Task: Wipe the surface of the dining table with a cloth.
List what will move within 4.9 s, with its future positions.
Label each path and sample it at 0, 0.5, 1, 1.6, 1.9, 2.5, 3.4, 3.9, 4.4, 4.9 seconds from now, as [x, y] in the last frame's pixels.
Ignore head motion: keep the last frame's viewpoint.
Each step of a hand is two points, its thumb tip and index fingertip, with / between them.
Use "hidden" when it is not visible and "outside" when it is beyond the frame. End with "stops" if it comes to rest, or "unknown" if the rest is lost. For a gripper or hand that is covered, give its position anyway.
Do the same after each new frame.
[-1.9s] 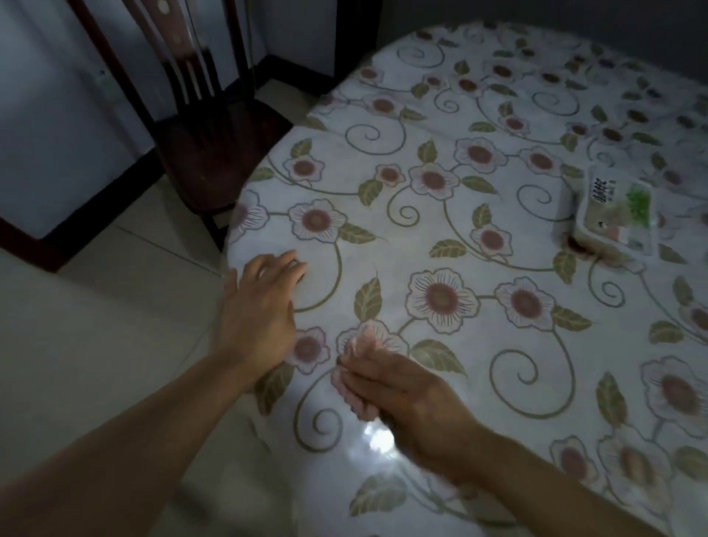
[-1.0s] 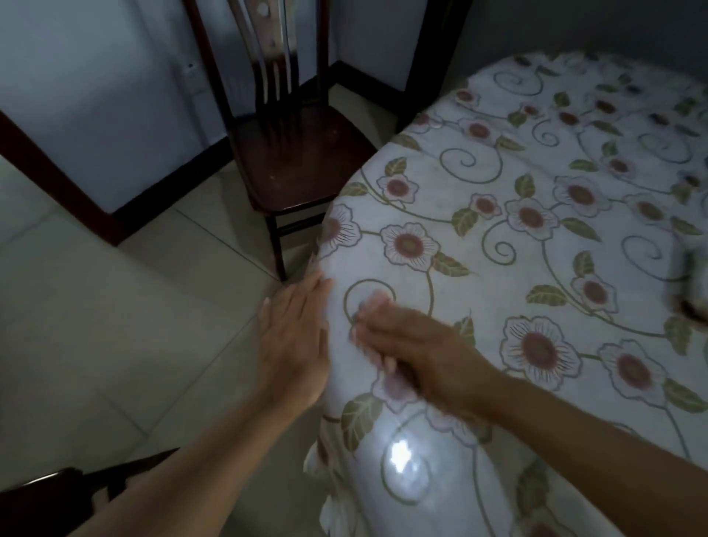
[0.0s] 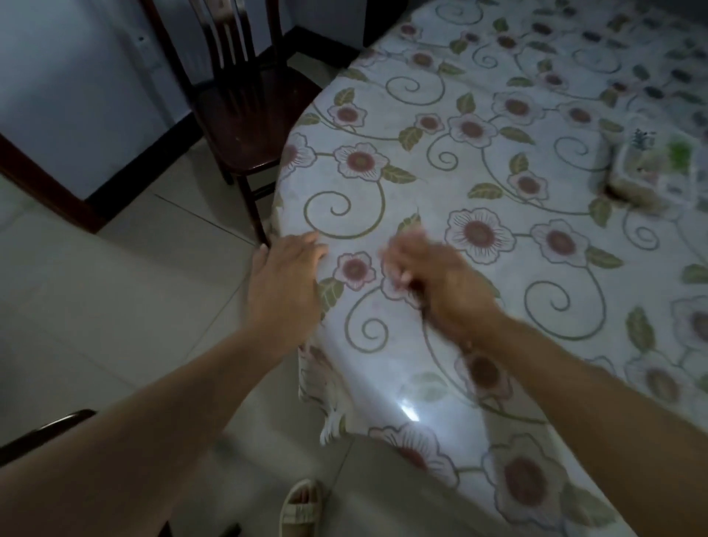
pink cloth: [403, 257] [449, 445] [511, 494] outside outside outside outside outside outside outside
left hand: [318, 276]/[321, 248] [362, 324]/[361, 277] [453, 358]/[462, 314] [579, 407]/[605, 376] [617, 432]/[637, 401] [688, 396]/[704, 363] [684, 392]/[706, 364] outside outside outside
right hand: [409, 277]/[385, 269] [476, 465]/[436, 435] [531, 536]/[490, 496] outside outside outside outside outside outside outside

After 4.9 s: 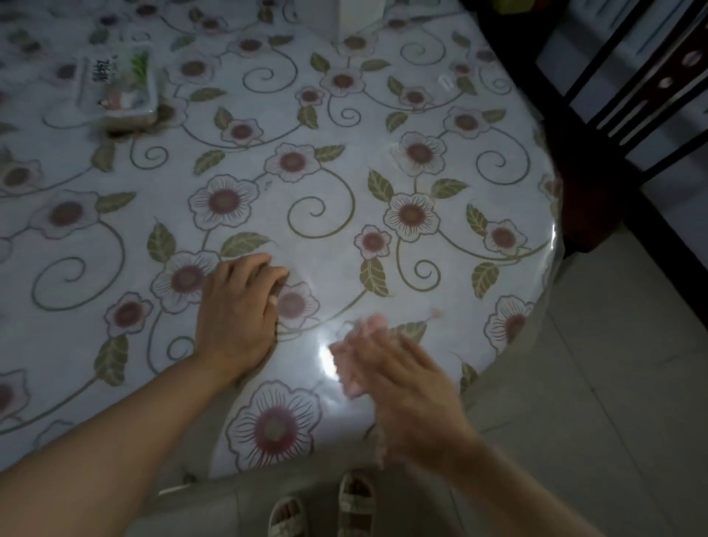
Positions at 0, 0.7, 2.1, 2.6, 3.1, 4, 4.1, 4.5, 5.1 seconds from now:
pink cloth: [361, 349] [367, 209] [332, 88] [387, 48] [343, 65] [349, 61] [346, 53] [343, 21] [344, 55]
white tissue box with wooden lid: [341, 13] [341, 13] [341, 13] [341, 13] [341, 13] [285, 2] [265, 12] [200, 61] [186, 74]
left hand: [269, 298]/[275, 275] [212, 246]/[210, 218] [219, 135]/[221, 111] [268, 92]/[264, 77] [314, 17]/outside [310, 17]/outside [298, 27]/outside [255, 61]/[204, 33] [289, 83]/[284, 38]
right hand: [370, 405]/[349, 335] [370, 244]/[358, 211] [316, 109]/[320, 80] [379, 74]/[380, 41] [342, 61]/[340, 40] [354, 39]/[362, 2] [345, 34]/outside [317, 57]/[306, 18] [355, 68]/[354, 35]

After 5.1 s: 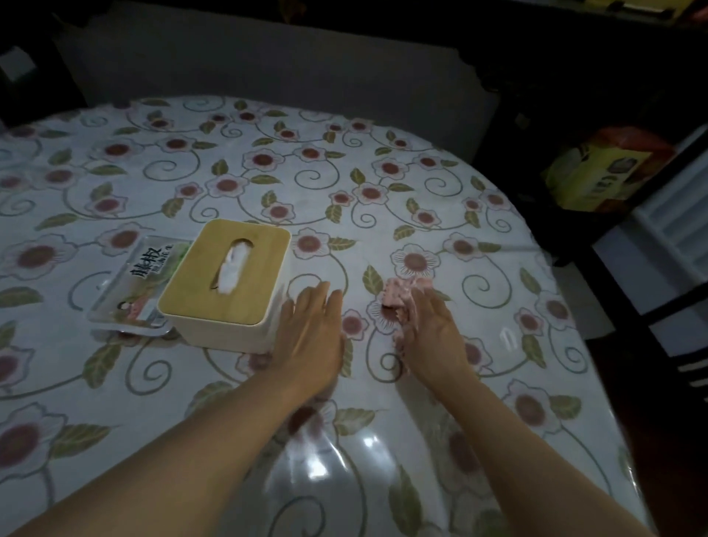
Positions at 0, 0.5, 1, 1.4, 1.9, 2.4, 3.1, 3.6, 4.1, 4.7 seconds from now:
pink cloth: [400, 301] [451, 250] [367, 203] [373, 258] [401, 286] [502, 295] [463, 356] [447, 331] [456, 361] [392, 462]
left hand: [332, 323]/[340, 278] [346, 276]/[346, 244] [328, 255]/[329, 227] [324, 257]/[325, 229] [361, 278]/[365, 247] [405, 294]/[414, 260] [409, 320]/[429, 290] [395, 311]/[406, 280] [396, 314]/[409, 281] [383, 364]/[403, 327]
right hand: [409, 321]/[416, 283] [445, 276]/[445, 239] [370, 220]/[359, 198] [386, 271]/[364, 258] [409, 302]/[389, 281] [510, 304]/[488, 298] [469, 374]/[444, 354] [452, 358]/[429, 334] [468, 384]/[444, 354] [400, 506]/[376, 457]

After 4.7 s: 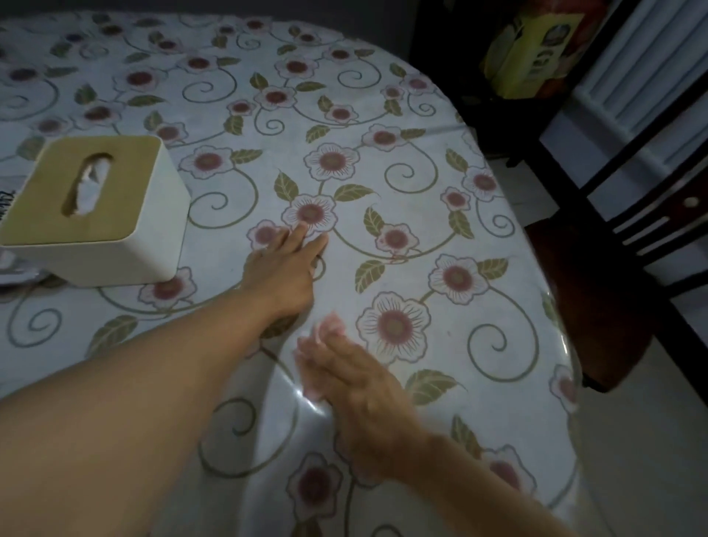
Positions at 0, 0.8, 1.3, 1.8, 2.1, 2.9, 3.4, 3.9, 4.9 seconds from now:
pink cloth: [319, 352] [411, 250] [496, 294] [482, 391] [409, 481] [358, 480] [316, 339] [282, 475] outside
left hand: [307, 267]/[323, 227] [275, 306]/[294, 256] [291, 360]/[307, 309] [291, 423]/[306, 353] [287, 430]/[302, 367] [167, 479]/[182, 411] [138, 447]/[146, 387] outside/[87, 480] outside
right hand: [332, 389]/[301, 351] [414, 264]/[411, 229] [499, 320]/[480, 293] [492, 431]/[468, 388] [393, 531]/[400, 457] [373, 535]/[349, 458] [282, 379]/[296, 324] [309, 520]/[262, 463] outside

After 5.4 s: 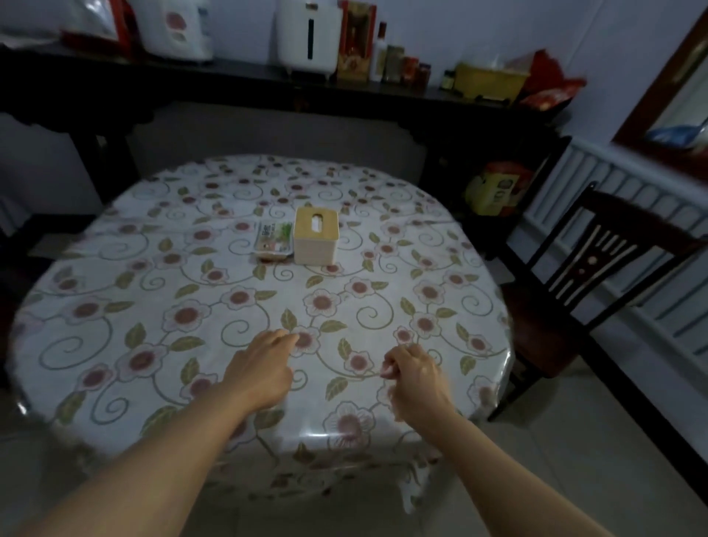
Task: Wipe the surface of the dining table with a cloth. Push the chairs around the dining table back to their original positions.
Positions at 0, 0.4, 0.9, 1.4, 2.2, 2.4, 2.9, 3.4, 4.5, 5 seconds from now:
pink cloth: [393, 369] [417, 349] [416, 359] [356, 375] [207, 422] [202, 458] [279, 508] outside hidden hidden
left hand: [285, 361]/[295, 326] [315, 349]/[318, 307] [314, 369]/[308, 323] [248, 417]/[238, 359] outside outside outside/[53, 483] outside unknown
right hand: [397, 375]/[385, 357] [437, 355]/[426, 334] [441, 373]/[429, 347] [380, 394]/[365, 370] [175, 460]/[167, 429] [174, 503]/[164, 466] [250, 536]/[260, 506] outside unknown

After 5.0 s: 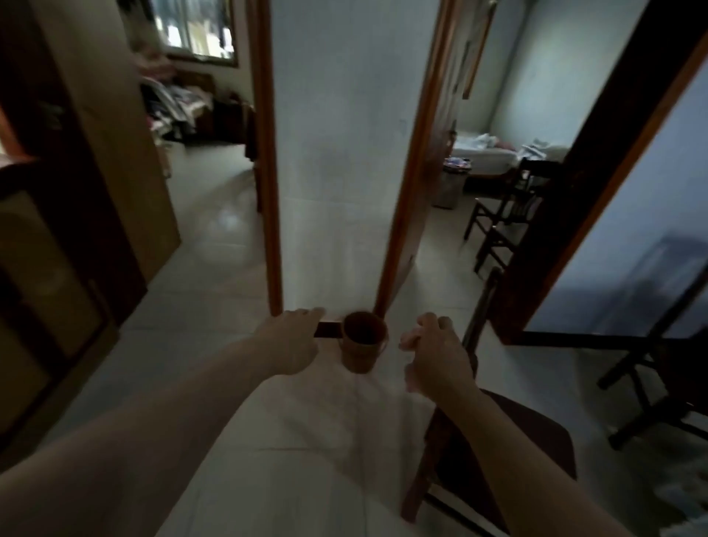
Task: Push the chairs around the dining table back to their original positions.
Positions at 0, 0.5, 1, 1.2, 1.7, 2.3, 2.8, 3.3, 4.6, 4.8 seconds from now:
pink cloth: [410, 345] [177, 304] outside outside outside outside outside outside hidden hidden
left hand: [319, 337]/[323, 303] [14, 318]/[19, 275] outside outside outside outside outside outside [353, 275]/[382, 261] [394, 288]/[422, 275]
right hand: [410, 361]/[413, 330] [138, 319]/[133, 286] outside outside outside outside outside outside/[33, 194] [360, 292]/[399, 286] [403, 302]/[445, 298]

